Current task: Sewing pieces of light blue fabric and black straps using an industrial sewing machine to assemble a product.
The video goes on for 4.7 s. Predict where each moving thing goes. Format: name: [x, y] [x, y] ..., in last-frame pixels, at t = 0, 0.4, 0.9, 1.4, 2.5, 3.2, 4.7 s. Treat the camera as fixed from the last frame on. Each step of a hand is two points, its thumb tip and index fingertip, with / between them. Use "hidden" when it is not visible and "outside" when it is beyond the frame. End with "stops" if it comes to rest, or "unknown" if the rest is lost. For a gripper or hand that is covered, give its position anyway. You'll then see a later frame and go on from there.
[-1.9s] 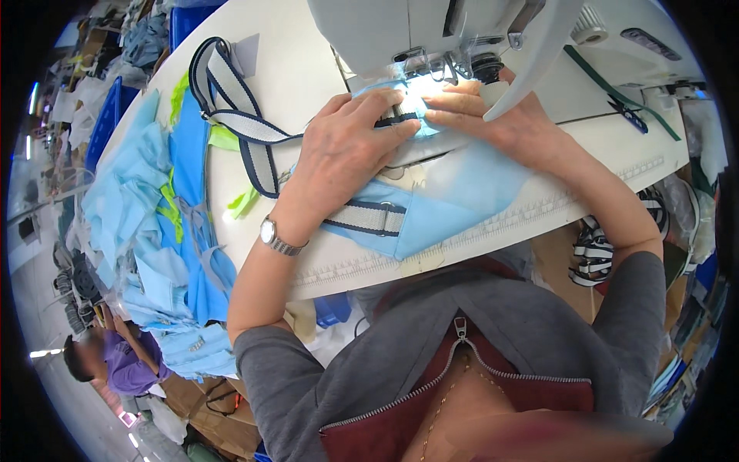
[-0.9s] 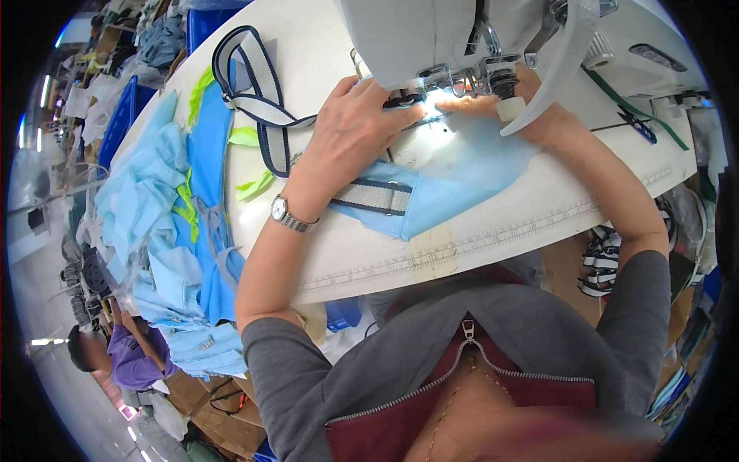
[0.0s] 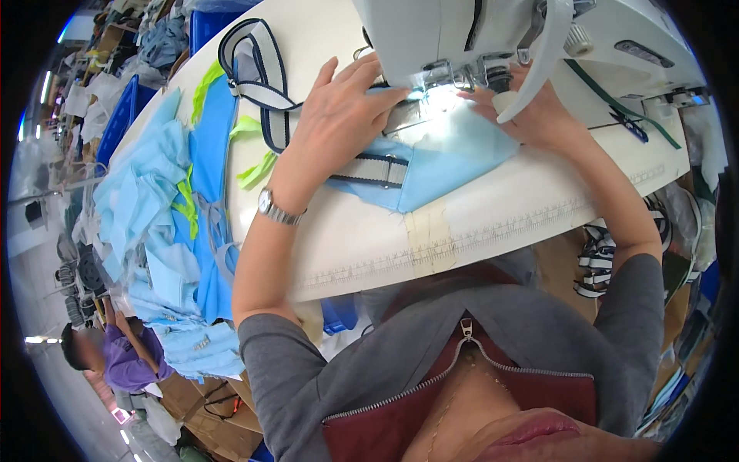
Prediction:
light blue fabric piece with attached black-edged strap: [439, 150] [419, 160] [447, 133] [433, 130] [433, 124] [436, 125] [427, 111]
left hand: [383, 111]/[400, 99] [386, 167]/[381, 147] [419, 125]/[407, 115] [424, 149]/[427, 131] [420, 134]/[416, 113] [422, 134]/[420, 119] [405, 137]/[421, 122]
right hand: [479, 116]/[484, 99] [468, 176]/[450, 136] [494, 116]/[497, 95] [463, 164]/[446, 134] [454, 140]/[456, 117] [456, 135]/[458, 116] [481, 110]/[441, 105]

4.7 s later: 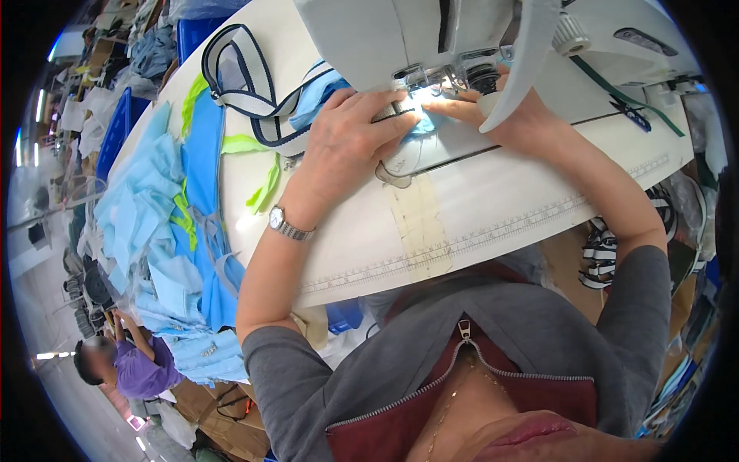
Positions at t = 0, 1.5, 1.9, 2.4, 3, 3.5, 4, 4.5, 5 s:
light blue fabric piece with attached black-edged strap: [416, 110] [327, 56] [326, 38] [318, 179] [341, 232] [359, 248] [384, 246] [375, 223] [382, 231]
left hand: [394, 138]/[410, 122] [380, 99]/[393, 88] [312, 83]/[325, 71] [277, 224]/[284, 222] [341, 282]/[331, 270] [347, 303]/[339, 301] [351, 261]/[343, 258] [333, 184]/[326, 177] [348, 200]/[333, 182]
right hand: [473, 105]/[430, 102] [485, 86]/[472, 74] [514, 76]/[498, 64] [395, 198]/[347, 201] [396, 242]/[380, 219] [423, 231]/[395, 198] [427, 180]/[413, 149] [417, 211]/[407, 169] [401, 203]/[390, 195]

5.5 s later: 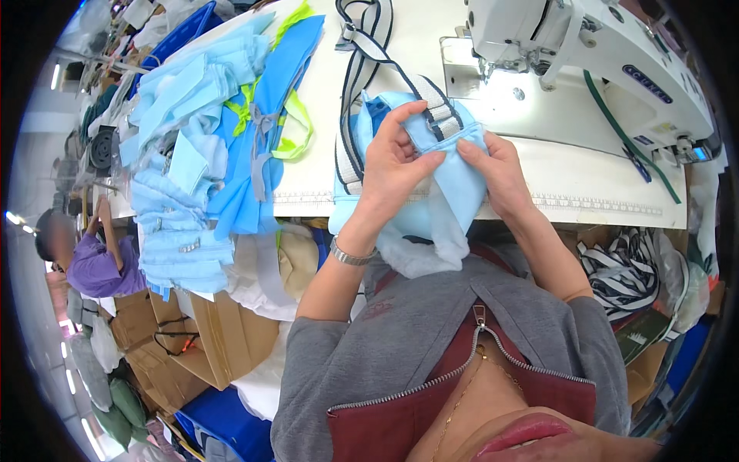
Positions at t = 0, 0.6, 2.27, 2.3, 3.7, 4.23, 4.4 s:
light blue fabric piece with attached black-edged strap: [439, 173] [429, 192] [433, 167] [432, 167] [418, 194] [440, 166] [462, 148]
left hand: [443, 155]/[424, 105] [433, 151]/[414, 128] [415, 120]/[420, 116] [416, 120]/[420, 116] [365, 217]/[360, 213] [394, 205]/[392, 193] [406, 183]/[386, 148]
right hand: [461, 141]/[447, 141] [456, 170]/[457, 152] [537, 90]/[551, 98] [536, 89]/[551, 97] [426, 225]/[432, 217] [446, 190]/[441, 177] [483, 153]/[467, 151]

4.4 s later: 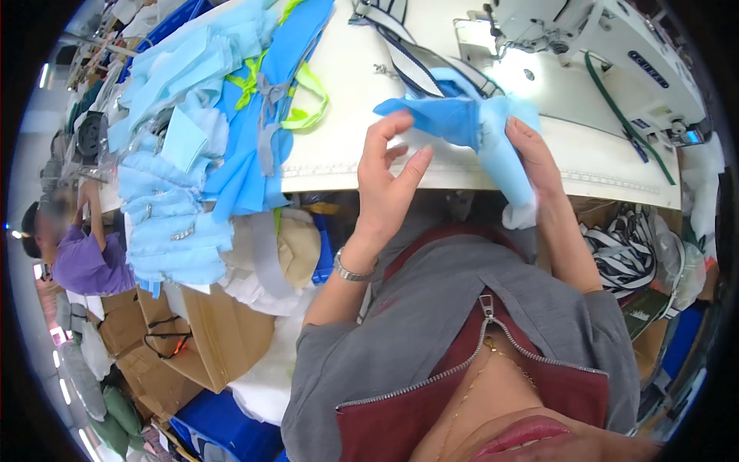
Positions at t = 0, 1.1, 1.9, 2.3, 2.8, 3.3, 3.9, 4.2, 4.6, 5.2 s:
light blue fabric piece with attached black-edged strap: [479, 121] [512, 128] [495, 126] [489, 129] [488, 127] [473, 115] [475, 131] [469, 131] [467, 124] [466, 125]
left hand: [428, 153]/[407, 118] [508, 104]/[498, 98] [475, 127]/[440, 85] [456, 108]/[447, 84] [470, 121]/[468, 107] [506, 177]/[511, 166] [431, 144]/[451, 122] [451, 100]/[480, 83] [472, 90]/[474, 73] [469, 86]/[474, 76]
right hand: [500, 126]/[483, 125] [534, 126]/[529, 121] [522, 124]/[517, 125] [516, 127]/[512, 126] [513, 123]/[508, 122] [498, 112]/[483, 106] [523, 146]/[518, 113] [516, 163]/[506, 127] [508, 156]/[498, 124] [504, 148]/[499, 116]

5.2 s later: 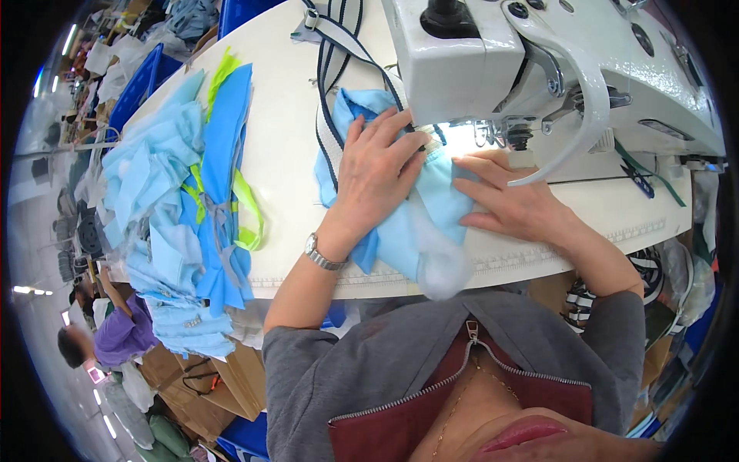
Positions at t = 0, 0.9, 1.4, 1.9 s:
left hand: [417, 156]/[422, 141] [425, 175]/[423, 140] [425, 167]/[424, 137] [386, 135]/[381, 98]
right hand: [465, 221]/[458, 186] [502, 186]/[513, 173] [510, 149]/[529, 154] [542, 124]/[505, 160]

